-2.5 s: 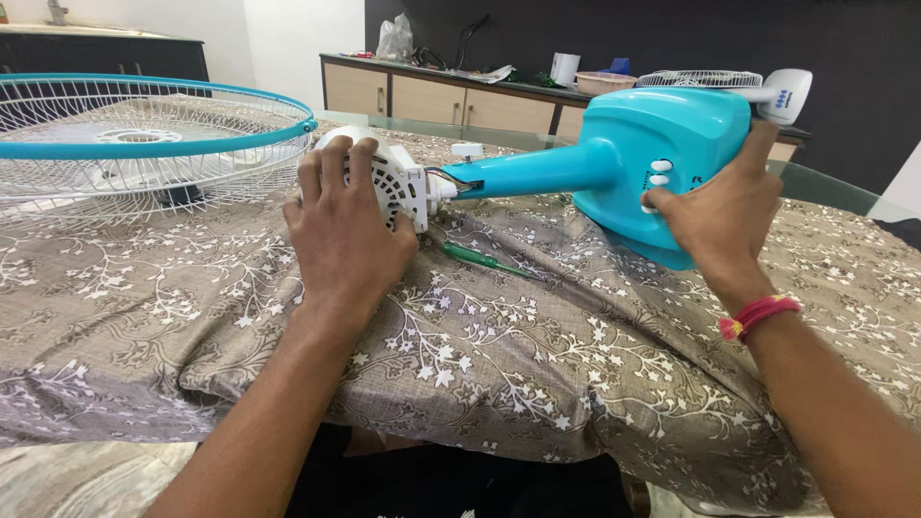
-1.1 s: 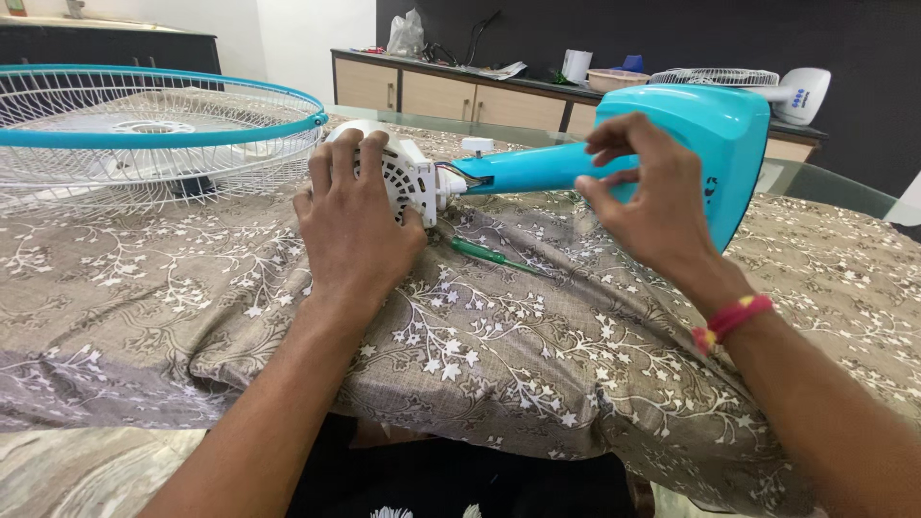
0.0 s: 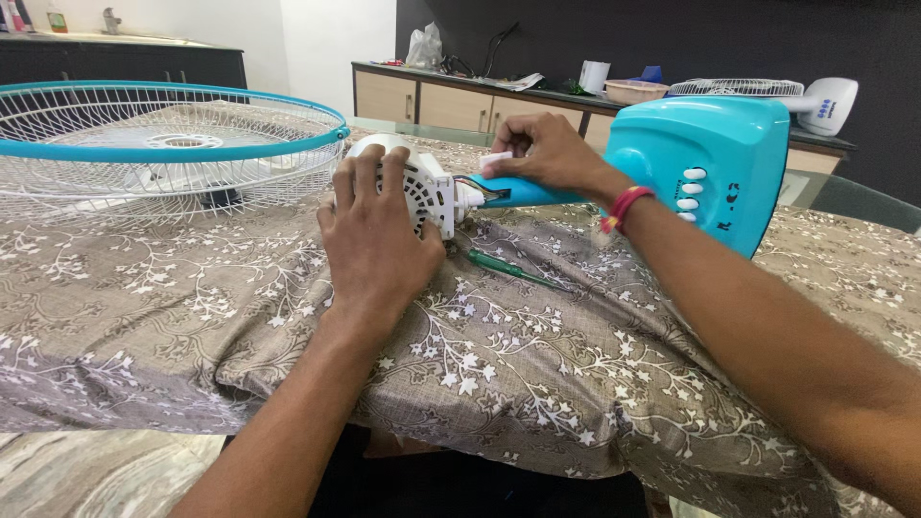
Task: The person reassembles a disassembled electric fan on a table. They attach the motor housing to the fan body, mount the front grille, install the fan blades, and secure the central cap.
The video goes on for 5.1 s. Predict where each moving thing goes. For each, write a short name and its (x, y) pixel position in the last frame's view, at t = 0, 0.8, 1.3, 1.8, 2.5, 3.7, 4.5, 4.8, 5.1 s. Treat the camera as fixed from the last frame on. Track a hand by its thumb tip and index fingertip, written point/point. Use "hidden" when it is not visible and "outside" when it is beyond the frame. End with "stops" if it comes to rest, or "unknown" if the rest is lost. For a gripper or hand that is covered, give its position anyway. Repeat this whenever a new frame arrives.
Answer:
left hand: (425, 230)/(394, 155) (426, 230)/(397, 154) (425, 231)/(396, 155) (426, 230)/(397, 152) (427, 227)/(397, 152) (272, 141)/(233, 113) (264, 190)/(253, 175) (273, 173)/(252, 179) (280, 167)/(252, 178)
right hand: (484, 172)/(496, 158) (497, 166)/(493, 141) (514, 156)/(482, 146) (485, 164)/(505, 153) (514, 127)/(509, 141) (492, 171)/(489, 149) (438, 234)/(409, 146) (417, 259)/(397, 148) (396, 257)/(384, 153)

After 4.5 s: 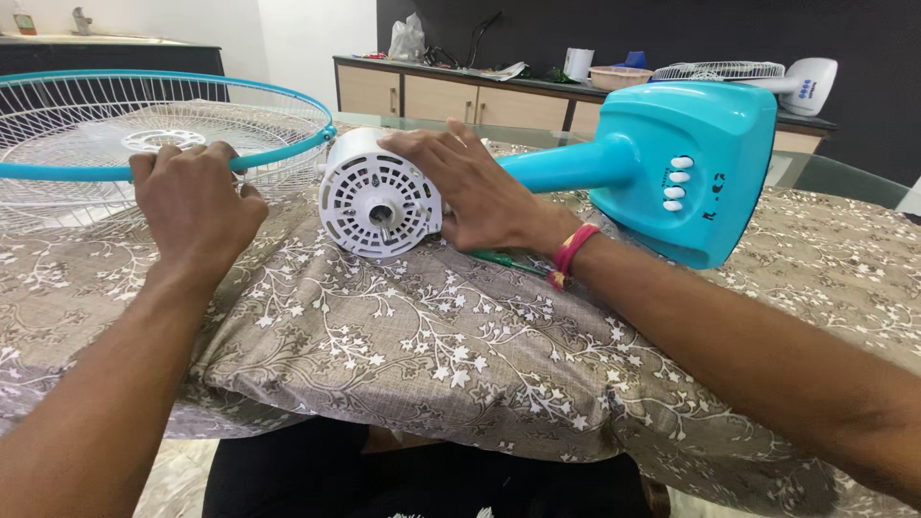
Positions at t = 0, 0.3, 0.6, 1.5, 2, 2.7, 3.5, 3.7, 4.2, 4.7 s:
turquoise fan body with white motor: (554, 170) (555, 172) (553, 169) (581, 151) (521, 143) (549, 141) stops
wire grille with turquoise rim: (163, 142) (166, 143) (165, 143) (146, 146) (141, 145) (152, 143) (194, 20) (223, 17) (342, 3) (362, 11)
left hand: (245, 193)/(232, 178) (253, 175)/(231, 182) (260, 168)/(232, 181) (238, 155)/(226, 165) (266, 167)/(218, 174) (253, 165)/(208, 171) (256, 63)/(214, 47) unknown
right hand: (424, 229)/(390, 142) (404, 255)/(377, 144) (382, 254)/(363, 149) (444, 200)/(370, 87) (429, 151)/(399, 68) (415, 169)/(426, 67) (416, 176)/(427, 66) (416, 176)/(427, 66) (416, 172)/(435, 68) (418, 171)/(427, 76)

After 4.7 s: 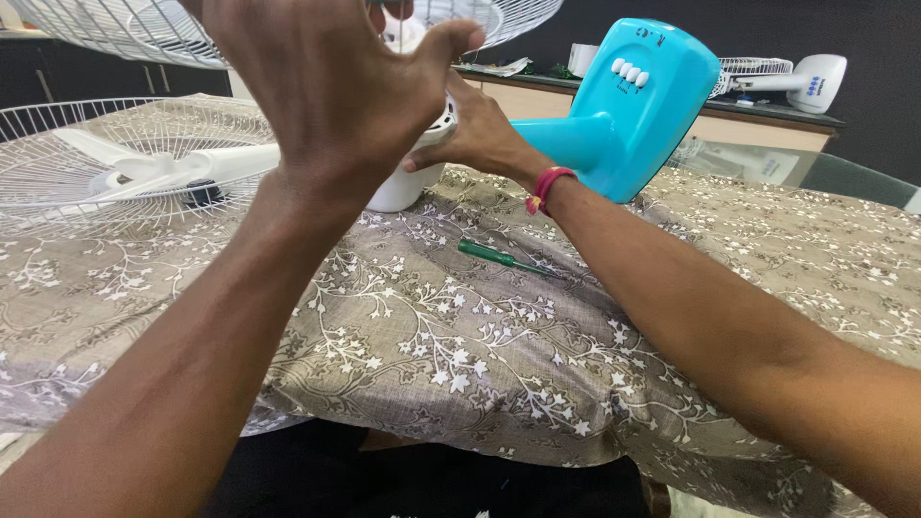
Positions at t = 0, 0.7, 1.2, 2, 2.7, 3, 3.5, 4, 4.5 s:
turquoise fan body with white motor: (547, 142) (547, 144) (536, 144) (541, 135) (518, 140) (523, 145) stops
wire grille with turquoise rim: (309, 22) (398, 67) (394, 70) (366, 77) (386, 88) (384, 102) (383, 109) stops
left hand: (460, 37)/(396, 17) (541, 149)/(493, 121) (508, 170)/(443, 154) (521, 37)/(475, 38) (408, 52)/(395, 63) (406, 57)/(387, 64) (407, 74)/(389, 79) (410, 80)/(397, 77) (411, 74)/(389, 76)
right hand: (410, 173)/(420, 74) (434, 173)/(434, 135) (438, 172)/(437, 139) (447, 169)/(443, 149) (527, 161)/(527, 150) (591, 65)/(579, 79) (559, 83)/(554, 66) (541, 48)/(549, 16) (554, 47)/(571, 25)

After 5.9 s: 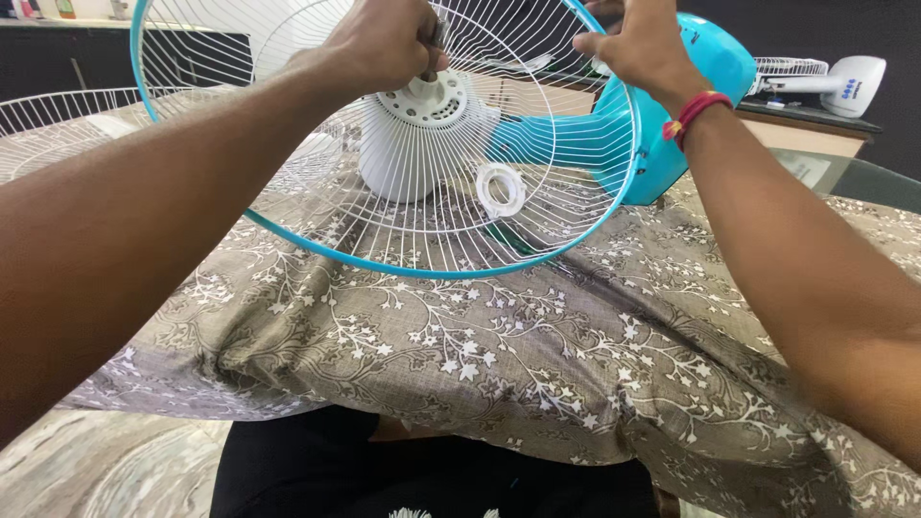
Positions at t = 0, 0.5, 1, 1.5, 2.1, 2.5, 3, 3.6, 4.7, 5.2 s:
left hand: (447, 59)/(428, 61) (444, 62)/(424, 60) (444, 58)/(427, 59) (447, 62)/(430, 59) (406, 124)/(420, 40) (407, 129)/(404, 68) (410, 129)/(403, 56) (407, 131)/(399, 59) (405, 124)/(412, 62) (407, 122)/(426, 64)
right hand: (581, 46)/outside (621, 115)/(625, 56) (575, 76)/(583, 17) (610, 75)/(589, 35) (424, 62)/(434, 56) (427, 48)/(438, 58) (459, 56)/(464, 50) (439, 87)/(440, 80) (440, 40)/(432, 36) (465, 67)/(462, 67)

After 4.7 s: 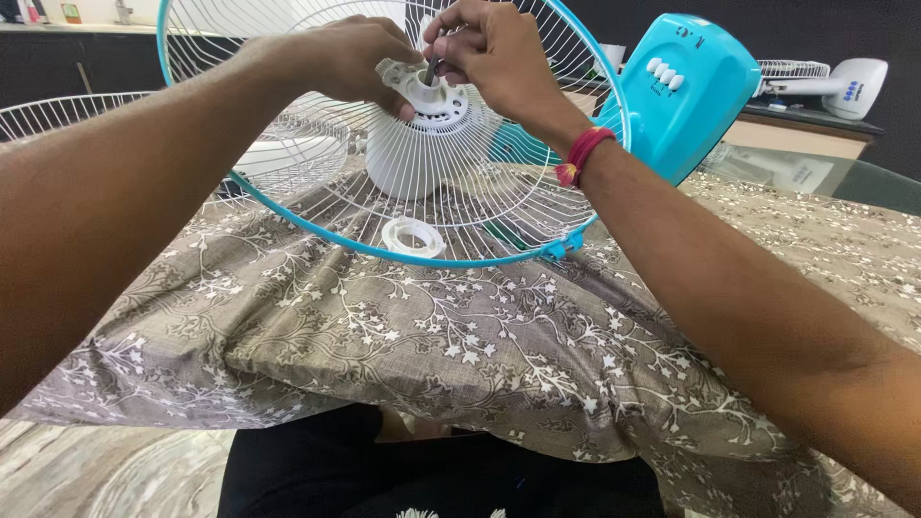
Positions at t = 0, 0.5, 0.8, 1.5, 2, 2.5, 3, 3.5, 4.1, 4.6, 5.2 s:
turquoise fan body with white motor: (544, 147) (547, 140) (553, 144) (562, 130) stops
white plastic locking ring: (413, 239) (413, 239) (413, 239) (394, 213) (454, 13) (432, 69) (429, 80) stops
left hand: (407, 125)/(413, 64) (408, 122)/(427, 66) (403, 125)/(425, 70) (403, 125)/(426, 76) (401, 127)/(426, 75) (400, 127)/(402, 19) (404, 127)/(407, 50) (409, 130)/(402, 63) (387, 93)/(394, 46) (408, 100)/(388, 48) (425, 126)/(401, 43)
right hand: (442, 42)/(433, 38) (466, 68)/(463, 68) (472, 219)/(418, 185) (412, 222)/(391, 213) (464, 12)/outside (431, 93)/(437, 39) (432, 106)/(440, 65) (430, 108)/(445, 77) (441, 90)/(468, 85) (467, 51)/(487, 46) (455, 118)/(444, 54)

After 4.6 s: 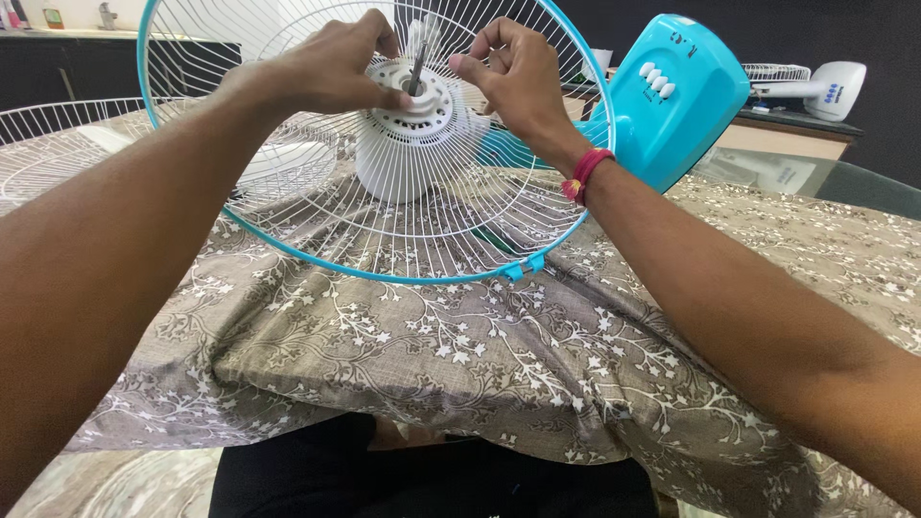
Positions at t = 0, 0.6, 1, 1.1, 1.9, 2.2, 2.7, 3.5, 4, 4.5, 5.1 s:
turquoise fan body with white motor: (544, 147) (547, 145) (551, 142) (551, 141) (557, 138) stops
left hand: (396, 109)/(375, 58) (412, 134)/(387, 53) (367, 103)/(374, 64) (386, 121)/(379, 60) (365, 103)/(387, 57) (419, 151)/(386, 70) (382, 104)/(380, 64) (393, 141)/(374, 74) (393, 136)/(376, 79) (384, 122)/(379, 78) (379, 97)/(379, 73)
right hand: (453, 60)/(473, 56) (442, 126)/(430, 63) (435, 119)/(430, 73) (433, 128)/(427, 78) (434, 130)/(443, 86) (435, 137)/(452, 107) (431, 137)/(448, 107) (432, 136)/(441, 88) (433, 138)/(417, 56) (423, 134)/(445, 110) (431, 134)/(438, 94)

